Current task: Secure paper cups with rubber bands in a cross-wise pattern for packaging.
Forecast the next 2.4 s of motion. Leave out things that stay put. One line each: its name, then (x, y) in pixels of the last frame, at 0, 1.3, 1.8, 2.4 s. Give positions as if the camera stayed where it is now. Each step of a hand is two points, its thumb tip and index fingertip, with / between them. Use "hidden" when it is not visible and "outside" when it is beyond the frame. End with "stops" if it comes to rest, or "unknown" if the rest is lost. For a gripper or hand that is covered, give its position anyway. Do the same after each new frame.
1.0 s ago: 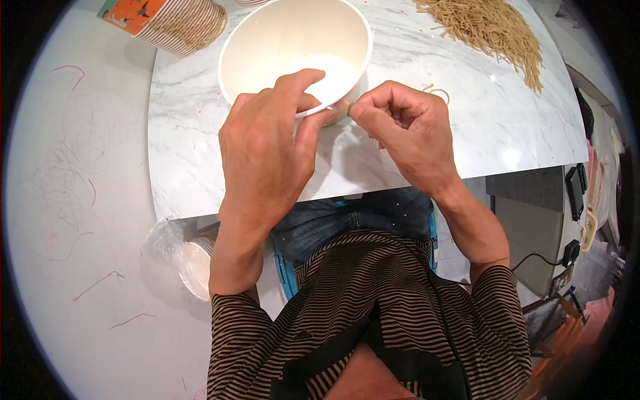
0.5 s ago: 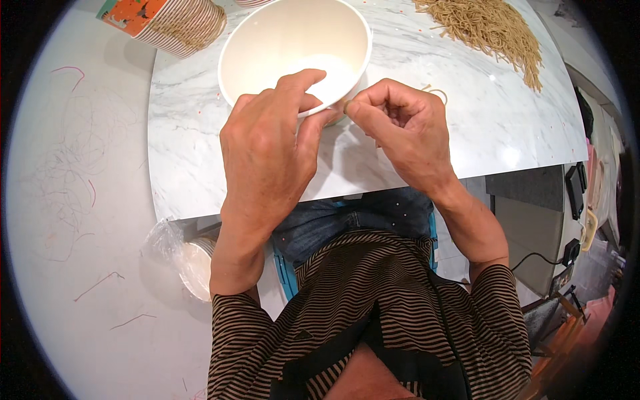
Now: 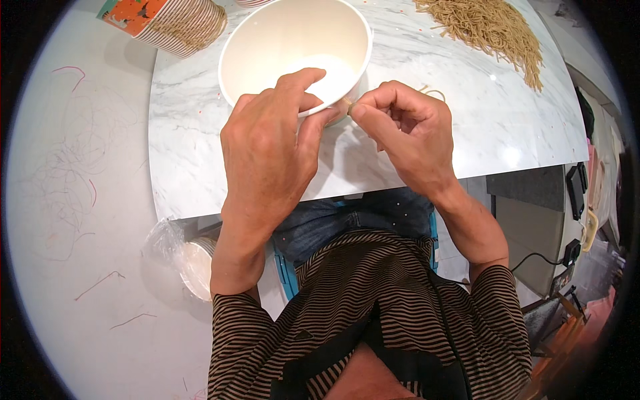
left hand: (325, 111)/(321, 76) (330, 113)/(327, 80) (325, 101)/(332, 79) (329, 93)/(331, 96)

